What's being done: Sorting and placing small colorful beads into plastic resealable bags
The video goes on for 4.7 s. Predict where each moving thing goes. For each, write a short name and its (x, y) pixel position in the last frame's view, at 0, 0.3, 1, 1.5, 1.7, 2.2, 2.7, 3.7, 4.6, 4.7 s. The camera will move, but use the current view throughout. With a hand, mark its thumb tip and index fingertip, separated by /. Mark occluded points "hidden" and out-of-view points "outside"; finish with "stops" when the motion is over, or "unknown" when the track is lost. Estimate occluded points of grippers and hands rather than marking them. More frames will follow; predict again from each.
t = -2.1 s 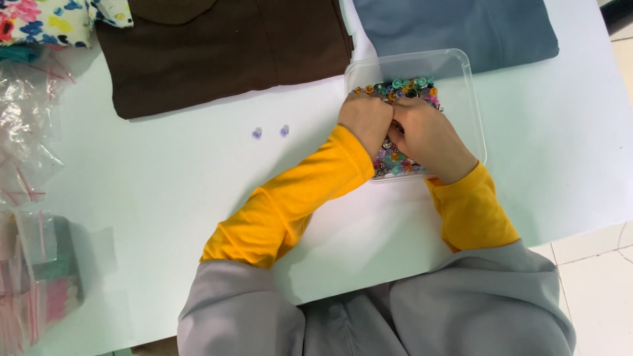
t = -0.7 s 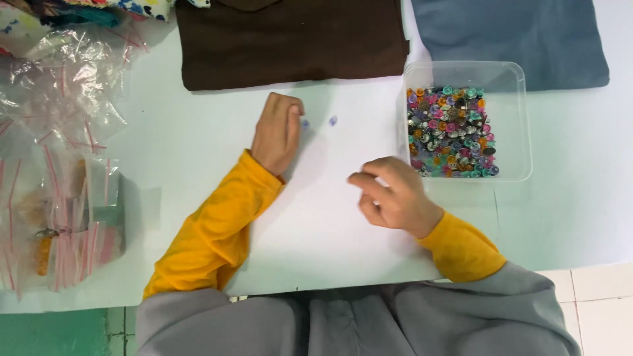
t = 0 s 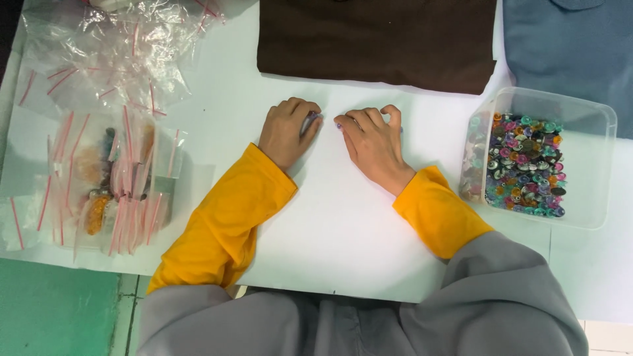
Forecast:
purple bead: hidden (309, 116) (332, 116) stops
purple bead: (339, 125) (342, 123) (364, 120) stops
left hand: (318, 120)/(318, 113) (313, 120)/(313, 113) (341, 129)/(340, 109) (496, 182)/(512, 156) (496, 161)/(503, 141) (499, 152)/(494, 151) (517, 141)/(505, 146) (512, 132)/(514, 129) (483, 135)/(483, 142) (477, 142)/(478, 151)
right hand: (344, 125)/(339, 122) (347, 122)/(341, 118) (381, 149)/(376, 136) (518, 194)/(520, 148) (488, 197)/(518, 136) (512, 170)/(518, 153) (542, 150)/(542, 138) (562, 151)/(554, 141) (525, 175)/(529, 168) (522, 188)/(526, 172)

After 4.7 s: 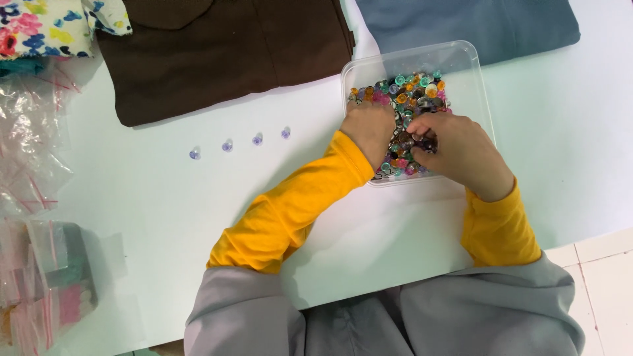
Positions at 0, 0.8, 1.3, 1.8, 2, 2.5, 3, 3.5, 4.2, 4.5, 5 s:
purple bead: hidden hidden (414, 100) (418, 100) (429, 93) hidden hidden hidden hidden (283, 139) (281, 139)
left hand: (377, 115)/(381, 123) (405, 98)/(413, 94) (405, 101)/(414, 96) (410, 105)/(408, 98) (412, 98)/(411, 96) (420, 100)/(408, 113) (378, 116)/(381, 103) (268, 166)/(270, 159) (260, 152)/(261, 142) (263, 150)/(266, 140) (267, 150)/(267, 136)
right hand: (415, 152)/(414, 134) (430, 107)/(421, 92) (414, 111)/(417, 94) (422, 103)/(420, 94) (430, 97)/(430, 93) (442, 96)/(428, 114) (427, 120)/(410, 115) (301, 191)/(286, 188) (281, 148)/(275, 142) (282, 143)/(274, 133) (282, 145)/(274, 132)

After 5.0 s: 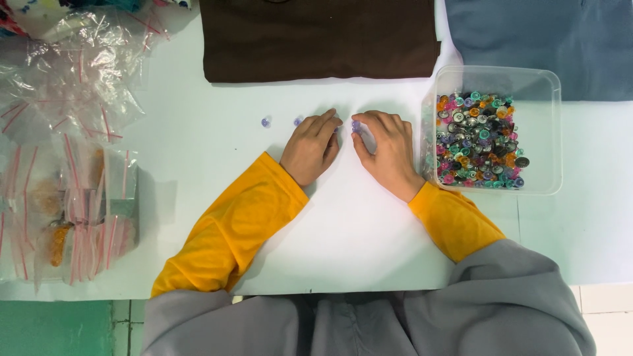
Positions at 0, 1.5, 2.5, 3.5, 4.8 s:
left hand: (334, 135)/(339, 122) (451, 137)/(454, 137) (485, 133)/(508, 140) (497, 157)/(508, 151) (474, 145)/(479, 132)
right hand: (355, 133)/(353, 118) (476, 149)/(476, 137) (490, 145)/(494, 144) (510, 146)/(491, 126) (530, 132)/(546, 145)

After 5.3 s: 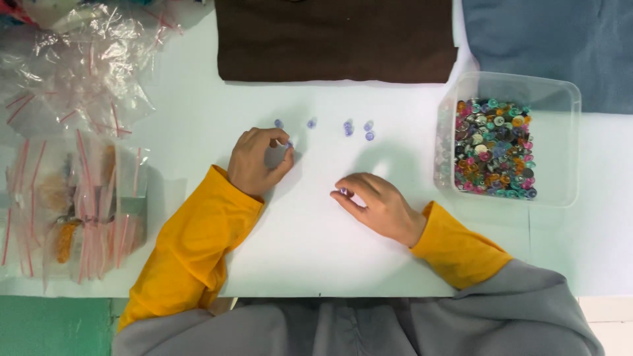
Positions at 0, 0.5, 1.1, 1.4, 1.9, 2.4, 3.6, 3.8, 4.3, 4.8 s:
purple bead: (288, 144) (274, 137) stops
purple bead: (343, 191) (310, 136) (315, 134) stops
purple bead: hidden hidden hidden hidden hidden hidden hidden (511, 124) (482, 124) (447, 125)
purple bead: hidden hidden hidden hidden hidden hidden hidden (540, 128) (530, 135) (518, 142)
left hand: (289, 148)/(287, 138) (277, 142)/(277, 135) (279, 144)/(274, 123) (281, 146)/(274, 121) (417, 187)/(425, 174) (465, 149)/(490, 118) (509, 133)/(515, 115) (505, 130)/(515, 118) (517, 110)/(518, 107) (451, 130)/(454, 113)
right hand: (334, 189)/(335, 186) (302, 138)/(302, 129) (311, 138)/(311, 134) (313, 145)/(314, 140) (479, 160)/(477, 147) (482, 182)/(495, 136) (524, 146)/(516, 127) (535, 132)/(524, 119) (551, 129)/(542, 107) (513, 141)/(517, 130)

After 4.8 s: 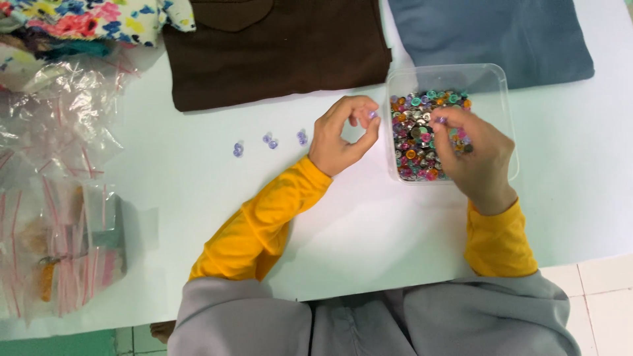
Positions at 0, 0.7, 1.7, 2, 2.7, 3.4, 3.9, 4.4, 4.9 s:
purple bead: (373, 116) (199, 157) stops
purple bead: (440, 121) (143, 167) hidden hidden hidden hidden (52, 191) stops
small clear resealable bag: hidden hidden hidden hidden (204, 138) (204, 141) (201, 133) (221, 191) (212, 179)
left hand: (379, 119)/(376, 104) (207, 162)/(200, 153) (159, 151)/(125, 137) (154, 149)/(126, 134) (198, 173)/(195, 156) (202, 153)/(202, 152) (169, 162)/(121, 159) (236, 198)/(217, 161) (233, 187)/(207, 150)
right hand: (436, 120)/(434, 110) (213, 153)/(209, 148) (104, 164)/(105, 151) (112, 154)/(107, 138) (212, 157)/(204, 140) (222, 153)/(231, 123) (230, 150)/(229, 156) (232, 167)/(243, 178) (229, 153)/(240, 171)

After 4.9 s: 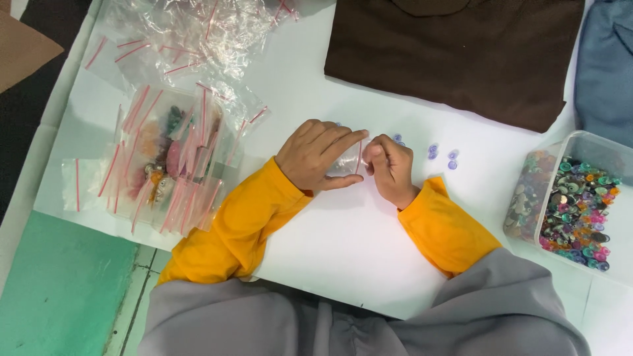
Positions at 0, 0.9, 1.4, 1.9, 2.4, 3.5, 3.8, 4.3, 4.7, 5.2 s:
small clear resealable bag: (346, 161) (349, 146) (352, 142) (352, 143) (347, 145) (323, 119) (310, 112) (304, 106) (311, 109) (320, 116)
left hand: (365, 179)/(365, 134) (362, 159)/(365, 124) (359, 151)/(361, 118) (359, 151)/(362, 124) (352, 147)/(359, 123) (344, 132)/(327, 89) (324, 121)/(308, 76) (304, 125)/(308, 80) (314, 128)/(314, 81) (331, 133)/(326, 87)
right hand: (377, 143)/(369, 163) (375, 141)/(379, 136) (376, 138)/(387, 134) (361, 146)/(374, 143) (368, 150)/(350, 148) (344, 151)/(344, 137) (426, 106)/(423, 104) (367, 144)/(351, 127) (372, 138)/(369, 137) (358, 154)/(348, 140)

